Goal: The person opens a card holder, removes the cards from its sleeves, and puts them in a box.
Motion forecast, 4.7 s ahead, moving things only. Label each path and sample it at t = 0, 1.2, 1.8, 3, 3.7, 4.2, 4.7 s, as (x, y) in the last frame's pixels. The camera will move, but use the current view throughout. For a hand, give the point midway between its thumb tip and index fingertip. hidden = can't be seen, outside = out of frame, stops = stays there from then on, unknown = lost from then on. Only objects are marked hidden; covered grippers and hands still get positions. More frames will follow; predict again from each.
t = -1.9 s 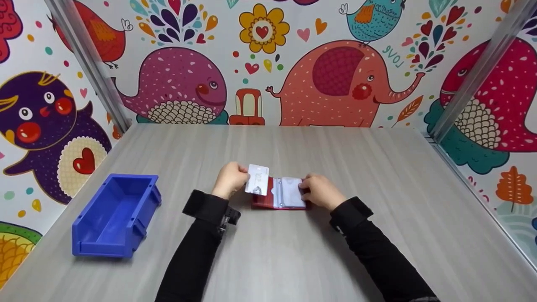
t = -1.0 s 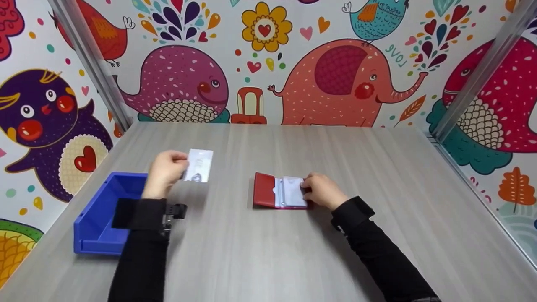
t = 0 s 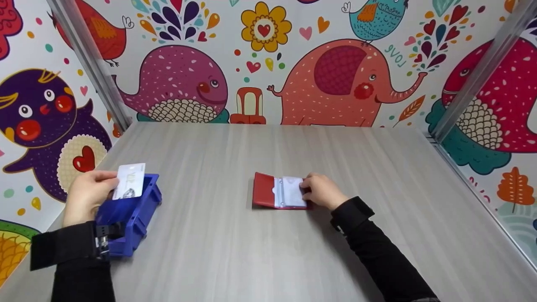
white printed card: (130, 181) (125, 215) stops

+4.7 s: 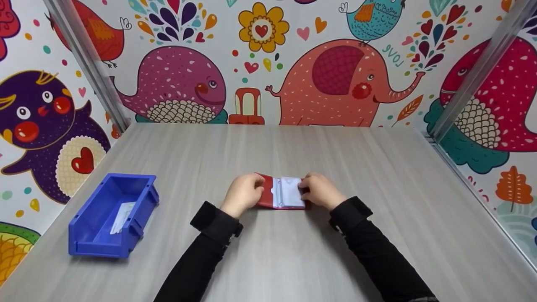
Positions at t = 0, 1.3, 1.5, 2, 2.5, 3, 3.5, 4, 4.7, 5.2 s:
left hand: (263, 188) (261, 202) (261, 203) (260, 205) (260, 204) (260, 204) (258, 205) (259, 205) (274, 202) (280, 204)

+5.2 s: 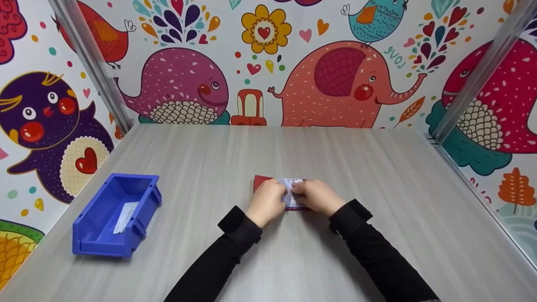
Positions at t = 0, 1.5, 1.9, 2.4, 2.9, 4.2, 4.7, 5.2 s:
left hand: (281, 204) (278, 203) (277, 198) (267, 195) (262, 195) (259, 199) (268, 188) (280, 192)
right hand: (295, 201) (301, 186) (303, 191) (305, 199) stops

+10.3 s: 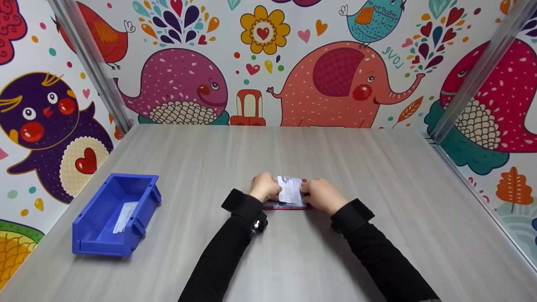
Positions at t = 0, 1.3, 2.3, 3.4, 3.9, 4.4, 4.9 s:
white printed card: (289, 190) (270, 188) (223, 172) (129, 176) (121, 189) (119, 193) (126, 213)
left hand: (275, 193) (259, 191) (211, 173) (117, 179) (107, 192) (104, 196) (110, 195)

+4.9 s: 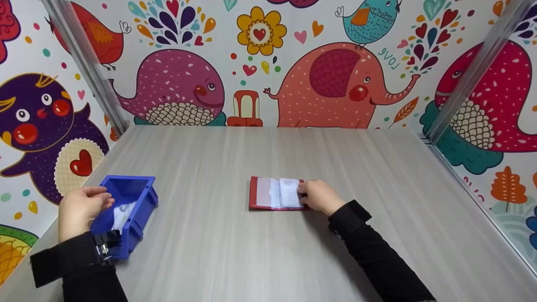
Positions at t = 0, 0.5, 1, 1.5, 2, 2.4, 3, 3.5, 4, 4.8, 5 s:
left hand: (105, 197) (106, 194) (114, 186) (125, 178) (166, 173) (190, 175) (225, 179) (248, 185) (254, 191) (253, 197) (252, 198)

